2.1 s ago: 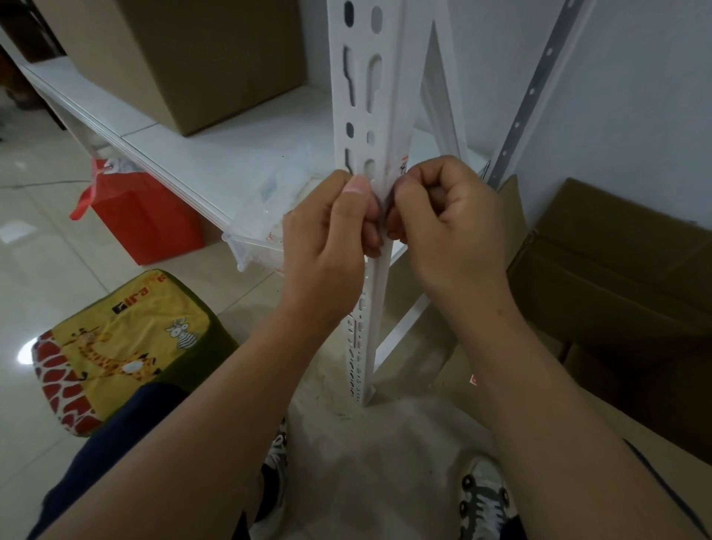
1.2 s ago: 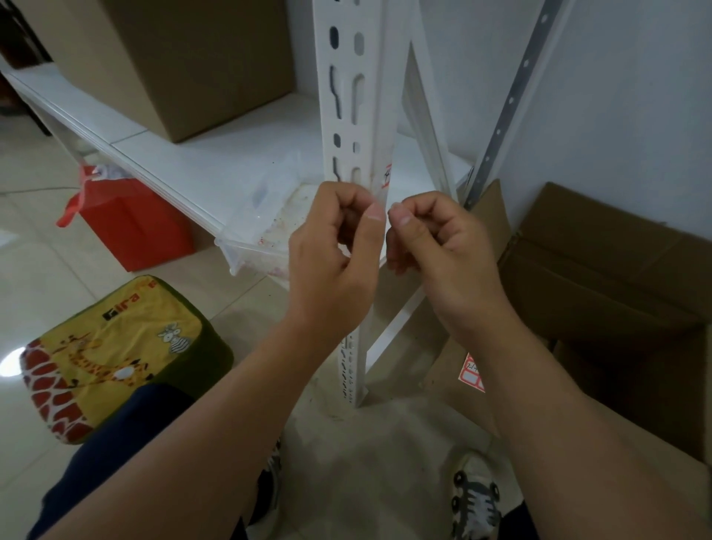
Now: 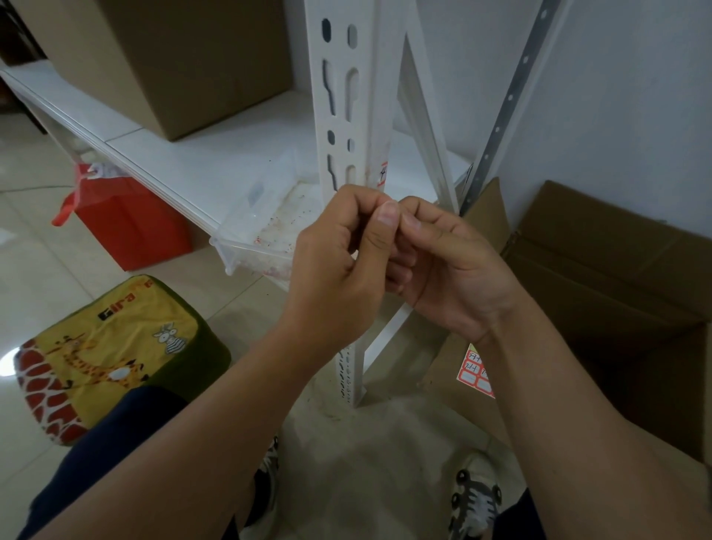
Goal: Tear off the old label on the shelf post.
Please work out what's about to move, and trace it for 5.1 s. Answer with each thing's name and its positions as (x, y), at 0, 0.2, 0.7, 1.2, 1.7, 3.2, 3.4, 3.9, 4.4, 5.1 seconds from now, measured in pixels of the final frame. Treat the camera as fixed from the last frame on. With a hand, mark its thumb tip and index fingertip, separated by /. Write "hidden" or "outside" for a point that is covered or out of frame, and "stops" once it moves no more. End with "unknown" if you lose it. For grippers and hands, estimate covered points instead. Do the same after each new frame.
left hand: (385, 202)/(400, 217) (384, 205)/(399, 225) (385, 204)/(403, 213) (384, 200)/(393, 211) (380, 206)/(403, 198) (308, 158)/(309, 209) (303, 186)/(300, 196) (293, 150)/(308, 165) (326, 161)/(337, 189) (325, 176)/(352, 212)
right hand: (395, 222)/(400, 239) (394, 227)/(399, 242) (395, 211)/(396, 221) (397, 214)/(390, 225) (409, 200)/(403, 204) (389, 180)/(376, 210) (380, 189)/(376, 215) (385, 172)/(374, 210) (386, 173)/(374, 206) (384, 172)/(379, 201)

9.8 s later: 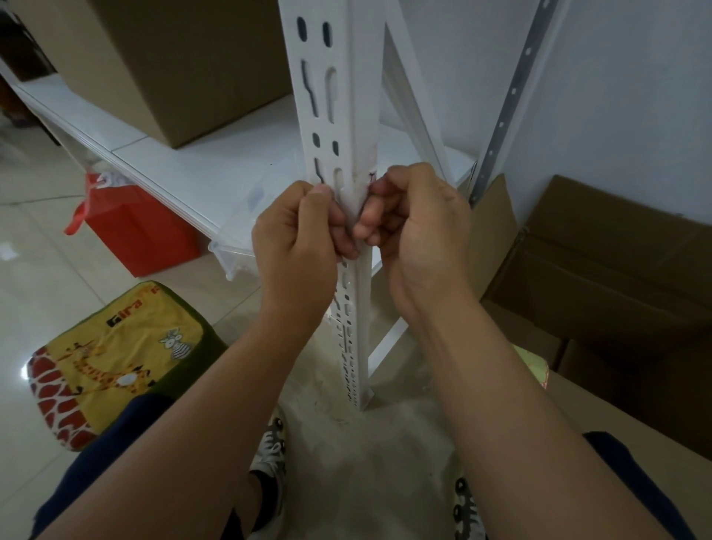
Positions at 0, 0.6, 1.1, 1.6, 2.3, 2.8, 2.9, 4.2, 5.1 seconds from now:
tiny torn label scrap: hidden hidden hidden hidden (408, 183) (394, 178) (396, 179) (445, 235) (431, 235)
left hand: (317, 190)/(341, 222) (317, 187)/(341, 220) (318, 184)/(340, 218) (317, 187)/(342, 220) (319, 188)/(341, 219) (369, 186)/(372, 190) (379, 183)/(381, 172) (428, 242)/(448, 228) (418, 235)/(438, 235)
right hand: (384, 178)/(369, 198) (375, 175)/(362, 187) (376, 172)/(360, 195) (375, 177)/(363, 196) (418, 183)/(401, 186) (393, 185)/(388, 203) (395, 185)/(389, 207) (410, 242)/(373, 279) (408, 249)/(411, 284)

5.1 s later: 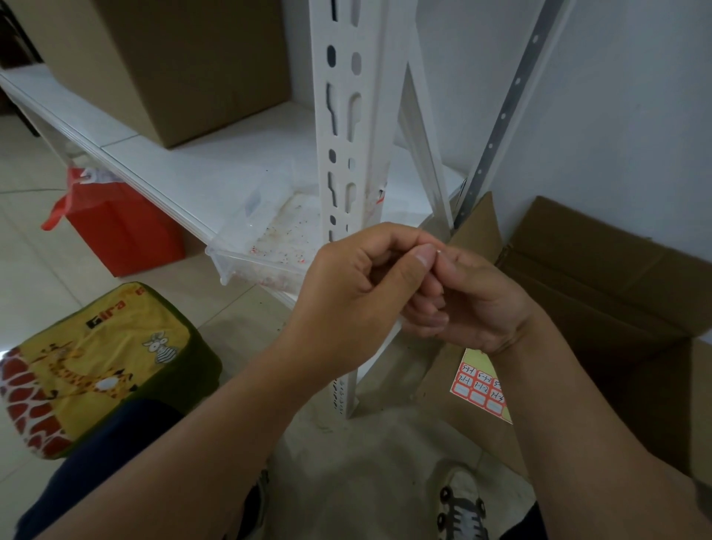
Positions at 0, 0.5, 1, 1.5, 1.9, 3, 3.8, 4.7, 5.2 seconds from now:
red and white sticker label: (380, 195) (380, 195) (380, 195) (382, 196) (382, 193) (384, 206) (389, 211) (400, 208) hidden
tiny torn label scrap: (438, 252) (423, 236) hidden hidden hidden hidden hidden hidden hidden
left hand: (426, 251)/(446, 252) (409, 239)/(437, 241) (281, 211)/(303, 219) (290, 184)/(301, 191) (298, 199)/(300, 220) (300, 168)/(305, 181) (374, 203)/(389, 214) (385, 216)/(412, 215) (352, 204)/(371, 237)
right hand: (417, 263)/(416, 296) (431, 246)/(420, 282) (405, 216)/(398, 230) (393, 193)/(383, 207) (387, 187)/(375, 214) (390, 207)/(386, 216) (386, 221)/(391, 229) (398, 212)/(403, 227) (382, 230)/(384, 221)

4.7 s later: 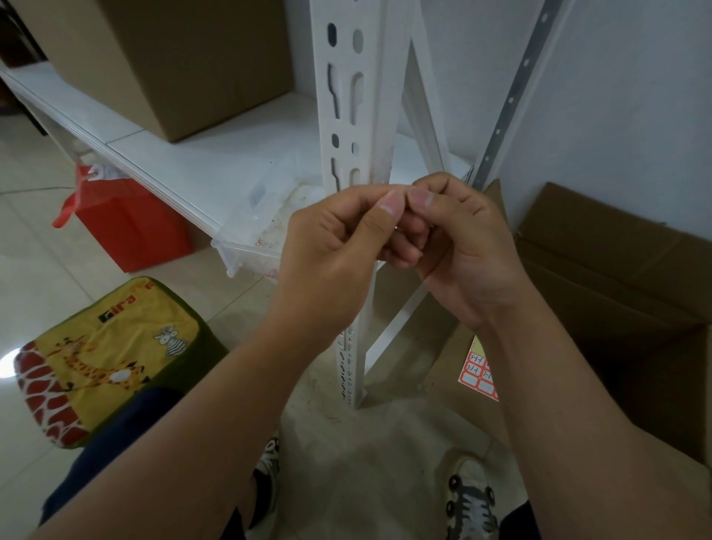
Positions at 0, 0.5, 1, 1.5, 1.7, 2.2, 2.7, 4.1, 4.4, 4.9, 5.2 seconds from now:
left hand: (389, 200)/(418, 199) (357, 190)/(376, 223) (278, 150)/(288, 177) (319, 196)/(305, 164) (306, 165)/(337, 171) (321, 155)/(366, 204) (326, 155)/(371, 201) (321, 158)/(384, 173) (322, 157)/(385, 171) (320, 160)/(385, 172) (322, 162)/(375, 180)
right hand: (403, 197)/(408, 212) (387, 215)/(389, 206) (389, 178)/(383, 214) (385, 183)/(383, 209) (389, 181)/(381, 212) (388, 172)/(377, 208) (388, 177)/(387, 199) (396, 179)/(394, 177) (397, 176)/(392, 174) (397, 175)/(392, 174) (394, 178)/(388, 183)

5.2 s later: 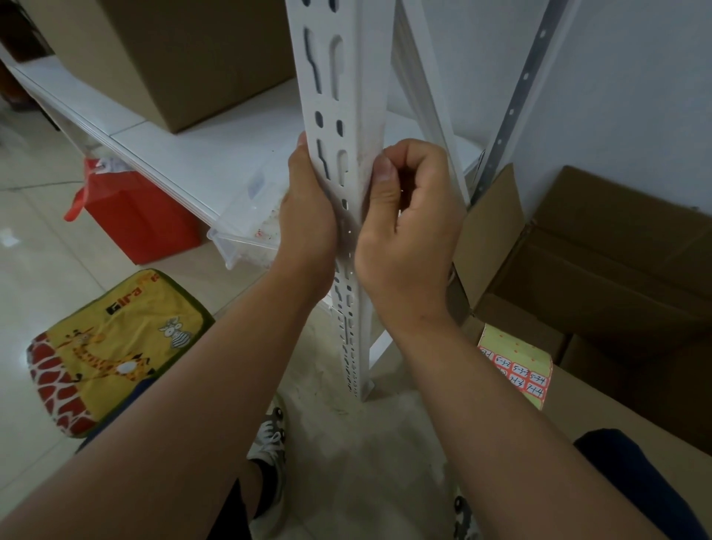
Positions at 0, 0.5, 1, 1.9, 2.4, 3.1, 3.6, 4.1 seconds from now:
right hand: (388, 161)/(382, 166) (388, 156)/(383, 155) (388, 156)/(383, 163) (392, 160)/(385, 167) (391, 168)/(387, 161) (389, 177)/(383, 165) (389, 170)/(385, 164) (389, 181)/(385, 175)

